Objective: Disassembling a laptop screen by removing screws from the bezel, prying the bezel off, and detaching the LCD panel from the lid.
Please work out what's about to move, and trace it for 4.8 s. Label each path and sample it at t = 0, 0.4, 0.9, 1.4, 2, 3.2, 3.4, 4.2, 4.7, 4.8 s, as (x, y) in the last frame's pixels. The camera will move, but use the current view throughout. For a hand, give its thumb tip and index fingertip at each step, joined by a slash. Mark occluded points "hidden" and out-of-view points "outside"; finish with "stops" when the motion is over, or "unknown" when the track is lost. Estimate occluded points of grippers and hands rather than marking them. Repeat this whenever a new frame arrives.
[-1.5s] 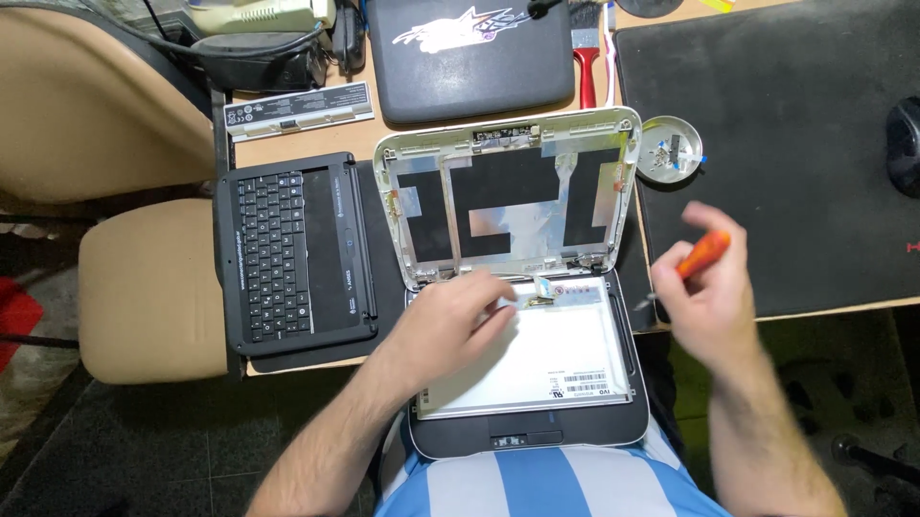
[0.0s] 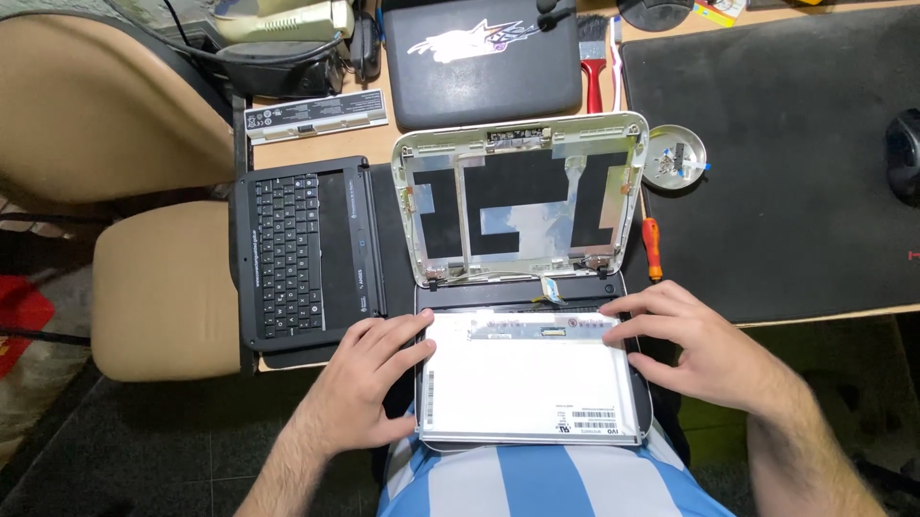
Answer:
silver-framed LCD panel: (526, 376) (528, 380) (532, 289) (604, 298) (818, 266) (807, 273) stops
opened netbook with white lid: (520, 287) (520, 287) (520, 287) (520, 287) (520, 287) (527, 277) (521, 261) (509, 235) stops
left hand: (425, 413)/(434, 343) (434, 456)/(430, 344) (435, 291)/(419, 310) (499, 323)/(498, 334) (500, 322)/(499, 323) (417, 269)/(406, 232) (416, 255)/(401, 217) (496, 272)/(446, 208) (509, 281)/(449, 197) (508, 281)/(448, 197)
right hand: (629, 359)/(602, 340) (630, 362)/(605, 341) (618, 312)/(607, 293) (706, 351)/(693, 330) (872, 316)/(862, 327) (635, 367)/(628, 322) (632, 344)/(628, 296) (527, 272)/(549, 209) (515, 302)/(531, 207) (514, 301)/(532, 205)

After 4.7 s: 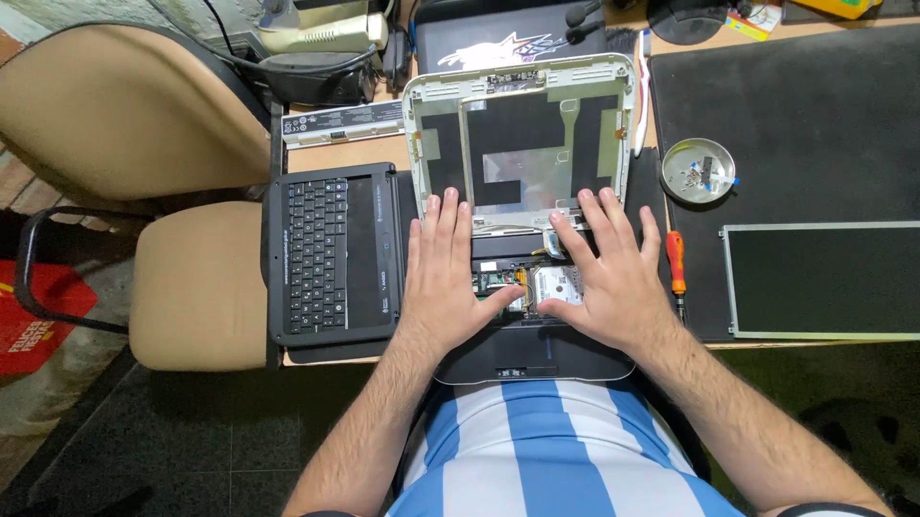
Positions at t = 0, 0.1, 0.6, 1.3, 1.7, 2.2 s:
left hand: (528, 288)/(472, 204) (526, 288)/(470, 204) (484, 307)/(434, 242) (478, 317)/(448, 262) (485, 323)/(457, 274) (493, 321)/(460, 267)
right hand: (533, 309)/(552, 216) (532, 308)/(553, 215) (689, 272)/(655, 228) (682, 287)/(648, 244) (658, 305)/(640, 251) (638, 328)/(640, 264)

